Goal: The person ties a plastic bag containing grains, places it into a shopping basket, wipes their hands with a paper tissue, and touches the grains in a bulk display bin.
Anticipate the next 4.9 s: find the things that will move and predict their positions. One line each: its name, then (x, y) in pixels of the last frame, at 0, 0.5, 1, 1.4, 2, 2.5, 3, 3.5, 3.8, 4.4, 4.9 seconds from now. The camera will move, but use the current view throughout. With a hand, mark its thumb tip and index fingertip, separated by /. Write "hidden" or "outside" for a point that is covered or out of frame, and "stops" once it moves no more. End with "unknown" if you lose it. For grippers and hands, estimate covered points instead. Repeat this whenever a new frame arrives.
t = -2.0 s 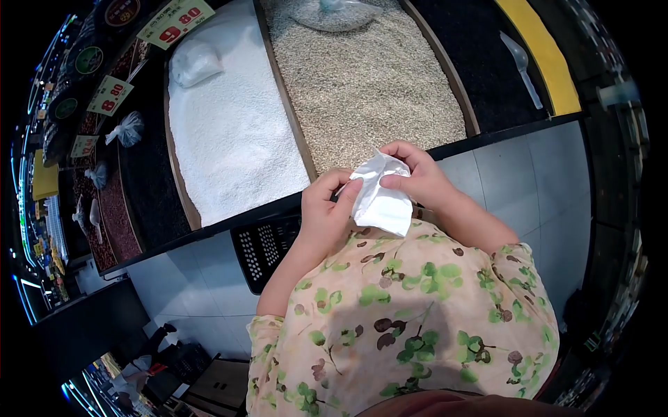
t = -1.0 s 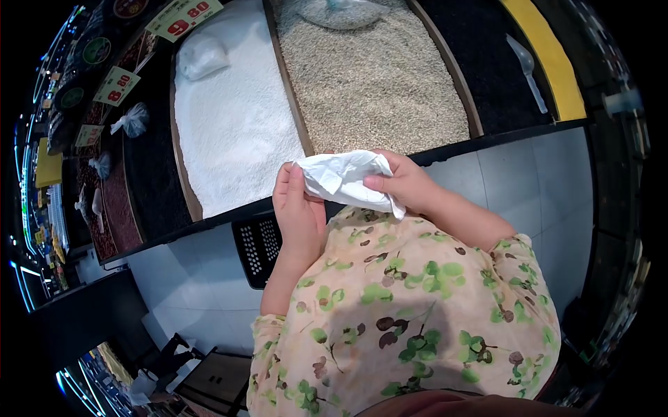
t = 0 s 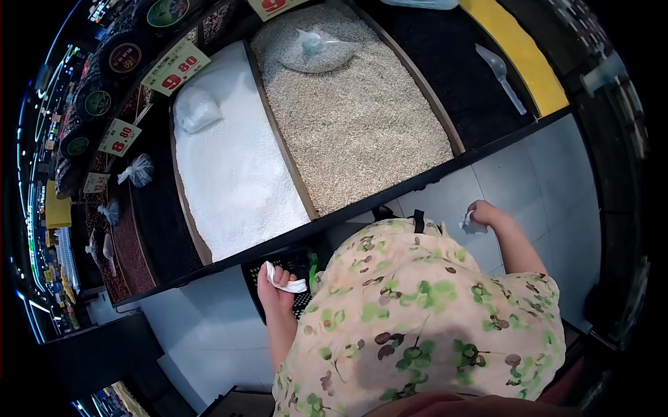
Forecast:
white paper tissue: (284, 283) (313, 269) (303, 260) (310, 251) (386, 221) hidden hidden hidden hidden hidden hidden
small piece of white tissue: (473, 223) (430, 223) hidden hidden hidden hidden hidden hidden hidden hidden hidden
left hand: (263, 263)/(271, 276) (305, 250)/(311, 257) (301, 255)/(302, 248) (316, 253)/(314, 248) (378, 232)/(377, 211) (311, 282)/(309, 276) (320, 291)/(321, 287) (337, 274)/(339, 270) (337, 276)/(339, 272) (334, 276)/(336, 274) (328, 276)/(328, 276)
right hand: (472, 218)/(469, 218) (426, 232)/(423, 229) (418, 232)/(420, 227) (421, 234)/(419, 230) (382, 224)/(363, 203) (442, 245)/(447, 243) (426, 220)/(424, 225) (426, 216)/(426, 219) (427, 213)/(427, 216) (425, 211)/(424, 213) (423, 214)/(421, 215)

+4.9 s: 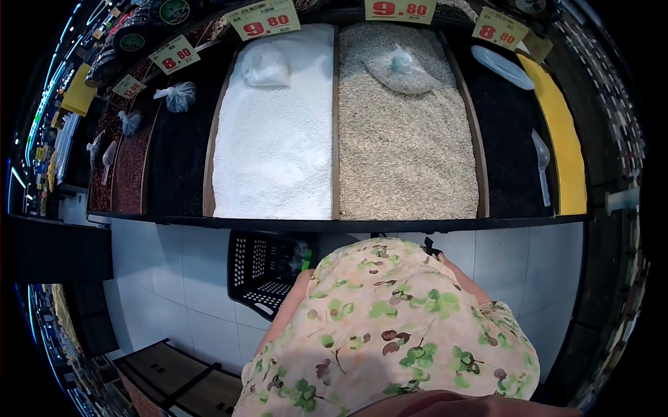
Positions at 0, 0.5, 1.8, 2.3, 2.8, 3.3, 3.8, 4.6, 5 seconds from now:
white paper tissue: hidden hidden (429, 220) (396, 235) (395, 236) (409, 214) (404, 232) (379, 259) (395, 263)
left hand: (321, 277)/(321, 277) (314, 275)/(312, 274) (366, 248)/(362, 199) (371, 218)/(373, 223) (368, 216)/(374, 220) (357, 223)/(352, 207) (380, 250)/(388, 237) (366, 259)/(370, 255) (384, 264)/(390, 263)
right hand: (427, 255)/(424, 256) (425, 259)/(422, 259) (435, 224)/(418, 221) (419, 229)/(403, 235) (411, 249)/(414, 201) (436, 200)/(419, 198) (428, 218)/(409, 225) (392, 260)/(384, 248) (397, 271)/(392, 265)

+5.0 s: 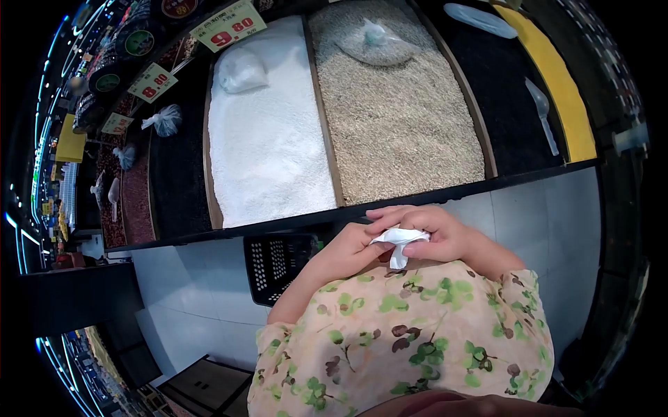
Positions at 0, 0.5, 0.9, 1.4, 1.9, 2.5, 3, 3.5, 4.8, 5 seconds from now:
white paper tissue: (400, 242) (583, 320) hidden hidden hidden hidden hidden hidden (421, 224) (413, 223)
left hand: (390, 245)/(397, 243) (398, 243)/(402, 242) (397, 242)/(401, 242) (397, 244)/(402, 245) (395, 247)/(400, 247) (397, 246)/(401, 247) (398, 248)/(404, 248) (400, 251)/(404, 250) (399, 244)/(401, 206) (399, 240)/(394, 210)
right hand: (402, 251)/(395, 246) (578, 300)/(582, 304) (560, 352)/(546, 377) (545, 360)/(537, 377) (529, 368)/(527, 381) (526, 359)/(524, 386) (526, 355)/(520, 381) (552, 371)/(535, 383) (430, 227)/(417, 213) (422, 224)/(404, 212)

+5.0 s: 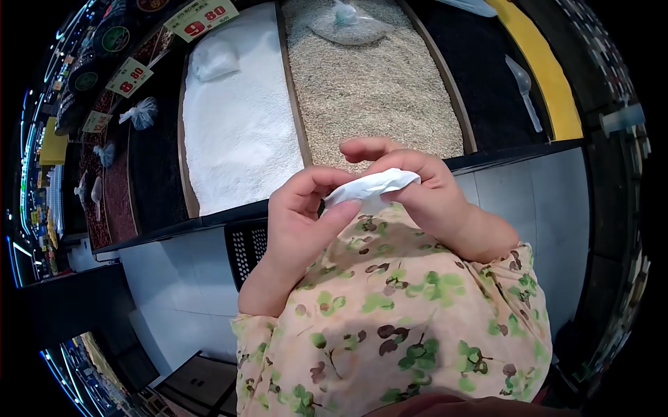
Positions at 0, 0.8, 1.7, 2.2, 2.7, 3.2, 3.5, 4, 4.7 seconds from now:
white paper tissue: (372, 188) (334, 275) hidden hidden hidden hidden hidden hidden hidden
left hand: (356, 206)/(350, 175) (294, 298)/(272, 279) (320, 321)/(301, 314) (329, 323)/(315, 317) (342, 340)/(324, 337) (370, 367)/(350, 365) (362, 376)/(340, 372) (322, 395)/(298, 393) (464, 382)/(447, 384)
right hand: (383, 190)/(359, 175) (395, 282)/(384, 259) (361, 254)/(349, 228) (372, 259)/(362, 229) (383, 263)/(375, 235) (394, 303)/(398, 289) (406, 323)/(415, 319) (437, 344)/(466, 350) (438, 350)/(492, 364)

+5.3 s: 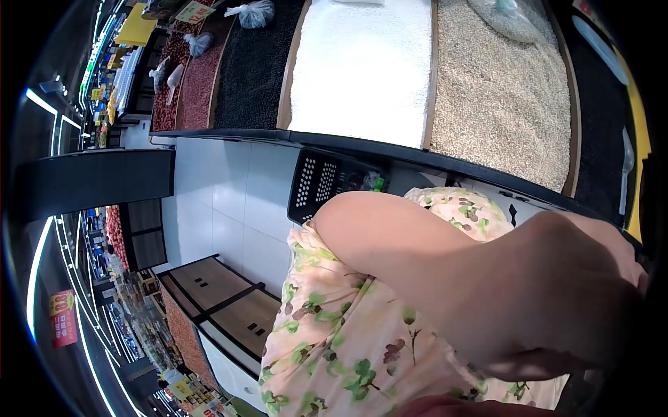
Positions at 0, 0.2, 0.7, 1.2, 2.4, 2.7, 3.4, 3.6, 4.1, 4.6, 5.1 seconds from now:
white paper tissue: hidden (617, 304) (552, 176) hidden hidden hidden hidden hidden hidden hidden hidden
clear plastic bag of beige grains: (504, 17) (504, 17) (504, 17) (504, 17) (504, 17) (504, 17) (504, 17) (504, 17) (504, 17) (499, 11) (511, 3)
left hand: (583, 373)/(574, 371) (590, 275)/(600, 286) (537, 192)/(544, 169) (419, 173)/(419, 166) (392, 193)/(389, 188) (390, 192)/(387, 186) (376, 188)/(374, 183) (372, 185)/(370, 181) (369, 182)/(366, 179) stops

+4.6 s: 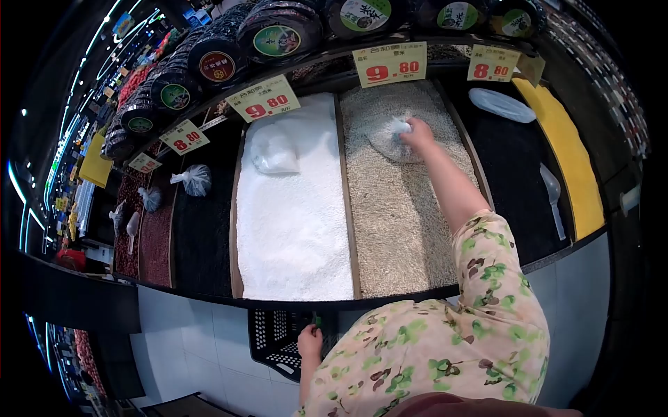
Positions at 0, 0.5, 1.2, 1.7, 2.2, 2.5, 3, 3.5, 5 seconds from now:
clear plastic bag of beige grains: (398, 139) (404, 134) (413, 294) (401, 320) (400, 324) (397, 330) (390, 341) (374, 357) (423, 286)
left hand: (319, 330)/(315, 326) (317, 330)/(314, 327) (321, 318)/(320, 310) (389, 334)/(387, 317) (394, 347)/(396, 334) (382, 343)/(378, 337) (376, 353)/(371, 349) (353, 362)/(348, 356) (406, 310)/(403, 304)
right hand: (400, 136)/(406, 121) (414, 121)/(415, 114) (420, 287)/(416, 277) (398, 326)/(392, 318) (395, 340)/(391, 330) (394, 347)/(394, 336) (386, 354)/(388, 345) (373, 389)/(367, 379) (483, 257)/(481, 252)

